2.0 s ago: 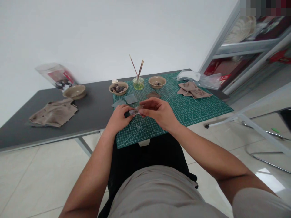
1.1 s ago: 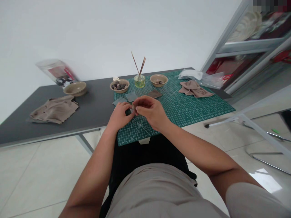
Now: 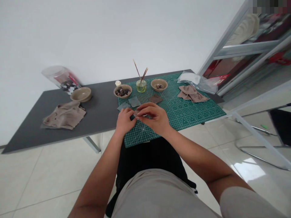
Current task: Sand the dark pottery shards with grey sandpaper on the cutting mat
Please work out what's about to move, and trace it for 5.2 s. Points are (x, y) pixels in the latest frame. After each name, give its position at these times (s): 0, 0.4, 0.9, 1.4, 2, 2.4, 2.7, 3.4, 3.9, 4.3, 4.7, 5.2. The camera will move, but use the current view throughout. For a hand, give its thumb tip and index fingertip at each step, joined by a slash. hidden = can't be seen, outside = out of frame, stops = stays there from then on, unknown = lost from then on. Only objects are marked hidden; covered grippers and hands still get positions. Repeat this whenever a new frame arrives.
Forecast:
small folded grey sandpaper: (136, 113) (137, 116) (137, 116) (138, 116) (140, 116) (143, 112) (159, 92) (157, 97) (163, 95) (165, 96) (166, 97) (168, 98)
left hand: (135, 117)/(136, 116) (136, 118)/(137, 115) (136, 118)/(136, 118) (137, 118)/(139, 112) (135, 114)/(134, 113) (133, 113)/(131, 113) (134, 114)/(132, 114) stops
right hand: (137, 118)/(137, 116) (138, 117)/(138, 116) (139, 117)/(138, 119) (140, 117)/(138, 113) (139, 118)/(140, 111) (141, 114)/(141, 113) (159, 97)/(156, 93) (156, 99)/(153, 95) (161, 97)/(163, 94) (159, 92)/(167, 86) (160, 89)/(167, 82) (151, 106)/(150, 105)

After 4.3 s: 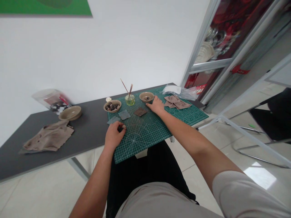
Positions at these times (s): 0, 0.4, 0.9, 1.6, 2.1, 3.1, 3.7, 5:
brown-grey sandpaper square: (140, 112) (140, 112) (139, 112) (145, 112) (132, 117) (129, 121) (127, 123) (130, 121)
left hand: (125, 128)/(123, 128) (124, 128)/(123, 128) (124, 129)/(124, 127) (128, 125)/(125, 122) (127, 125)/(125, 123) (126, 125)/(125, 123) (124, 129)/(125, 130) (126, 128)/(127, 127)
right hand: (147, 104)/(154, 98) (147, 101)/(153, 95) (140, 117)/(140, 117) (143, 112)/(143, 112) (132, 117)/(134, 115) (127, 122)/(130, 118) (124, 126)/(127, 122) (126, 124)/(129, 124)

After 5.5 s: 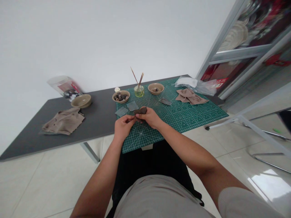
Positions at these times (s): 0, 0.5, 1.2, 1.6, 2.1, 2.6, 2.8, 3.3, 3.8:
dark pottery shard: (131, 119) (131, 119) (130, 117) (130, 114) (131, 115) (132, 115) (132, 113) (131, 112) (131, 116)
left hand: (135, 120)/(135, 119) (135, 120)/(135, 120) (134, 118)/(133, 117) (132, 117)/(132, 117) (133, 117)/(134, 118) (136, 116)/(134, 116) (134, 115)/(130, 114) (135, 114)/(133, 111) (135, 117)/(135, 117)

